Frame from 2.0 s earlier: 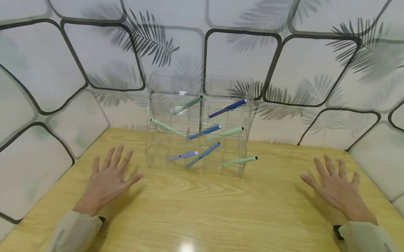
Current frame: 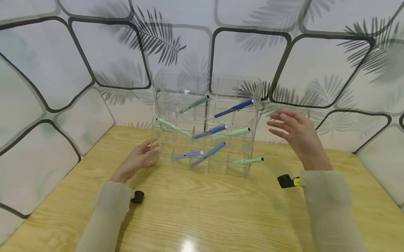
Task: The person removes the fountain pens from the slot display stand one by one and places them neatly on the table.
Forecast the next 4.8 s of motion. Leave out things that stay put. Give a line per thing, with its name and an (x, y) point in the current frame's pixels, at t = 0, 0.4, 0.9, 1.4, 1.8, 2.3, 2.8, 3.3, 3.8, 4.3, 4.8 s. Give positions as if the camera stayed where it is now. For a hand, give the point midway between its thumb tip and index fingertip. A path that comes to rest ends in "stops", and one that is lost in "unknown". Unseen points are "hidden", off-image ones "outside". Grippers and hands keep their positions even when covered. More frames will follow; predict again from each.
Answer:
dark blue fountain pen: (234, 109) (234, 109) (234, 109) (234, 109) (234, 109) (234, 109) (236, 107) (243, 103) (252, 101) (259, 104) (266, 112)
right hand: (277, 114) (271, 108) (264, 104) (256, 101) (250, 100) (243, 103) (245, 99) (253, 94) (268, 93) (277, 98) (286, 108)

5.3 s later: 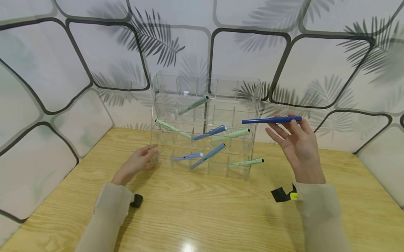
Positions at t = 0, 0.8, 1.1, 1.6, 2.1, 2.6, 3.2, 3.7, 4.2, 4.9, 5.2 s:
dark blue fountain pen: (272, 120) (291, 126) (295, 129) (295, 129) (292, 136) (291, 141) (283, 151) (278, 160) (274, 166) (269, 169) (269, 169)
right hand: (290, 117) (304, 123) (306, 124) (305, 121) (298, 123) (298, 125) (284, 134) (278, 144) (273, 152) (279, 153) (281, 146)

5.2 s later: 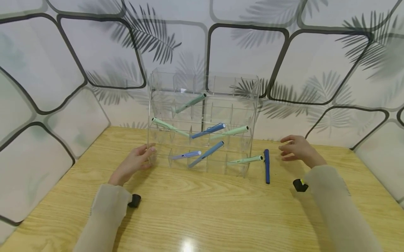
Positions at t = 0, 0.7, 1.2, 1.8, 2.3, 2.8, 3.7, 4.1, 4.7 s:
right hand: (279, 144) (277, 126) (267, 115) (243, 105) (227, 98) (214, 95) (202, 95) (196, 96) (200, 92)

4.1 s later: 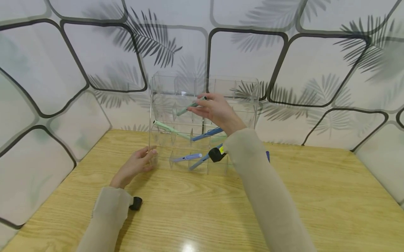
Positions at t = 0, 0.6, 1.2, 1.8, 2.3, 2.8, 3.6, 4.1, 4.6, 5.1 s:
grey-green fountain pen: (193, 106) (196, 102) (209, 95) (222, 97) (237, 101) (251, 108) (271, 121) (279, 126) (286, 132) (282, 144)
right hand: (196, 99) (201, 95) (220, 86) (232, 91) (248, 94) (265, 100) (286, 110) (293, 113) (297, 118) (287, 127)

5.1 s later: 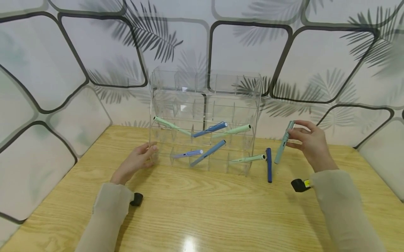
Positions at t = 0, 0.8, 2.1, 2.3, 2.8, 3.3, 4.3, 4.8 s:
grey-green fountain pen: (285, 141) (282, 156) (276, 167) stops
right hand: (290, 124) (281, 139) (278, 147) (278, 143) (278, 135) (266, 129) (243, 130) (244, 129)

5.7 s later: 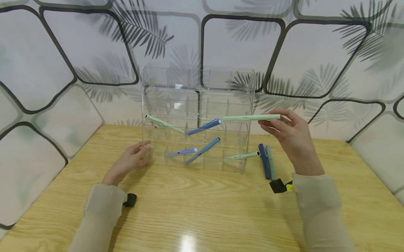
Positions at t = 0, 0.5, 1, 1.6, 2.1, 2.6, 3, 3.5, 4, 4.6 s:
pale mint green fountain pen: (251, 118) (270, 115) (279, 122) (282, 135) (283, 141) (283, 146) (283, 154) (280, 157) (278, 161) (276, 163)
right hand: (269, 116) (289, 113) (293, 112) (292, 121) (290, 125) (284, 129) (282, 134) (279, 140) (276, 144) (275, 145)

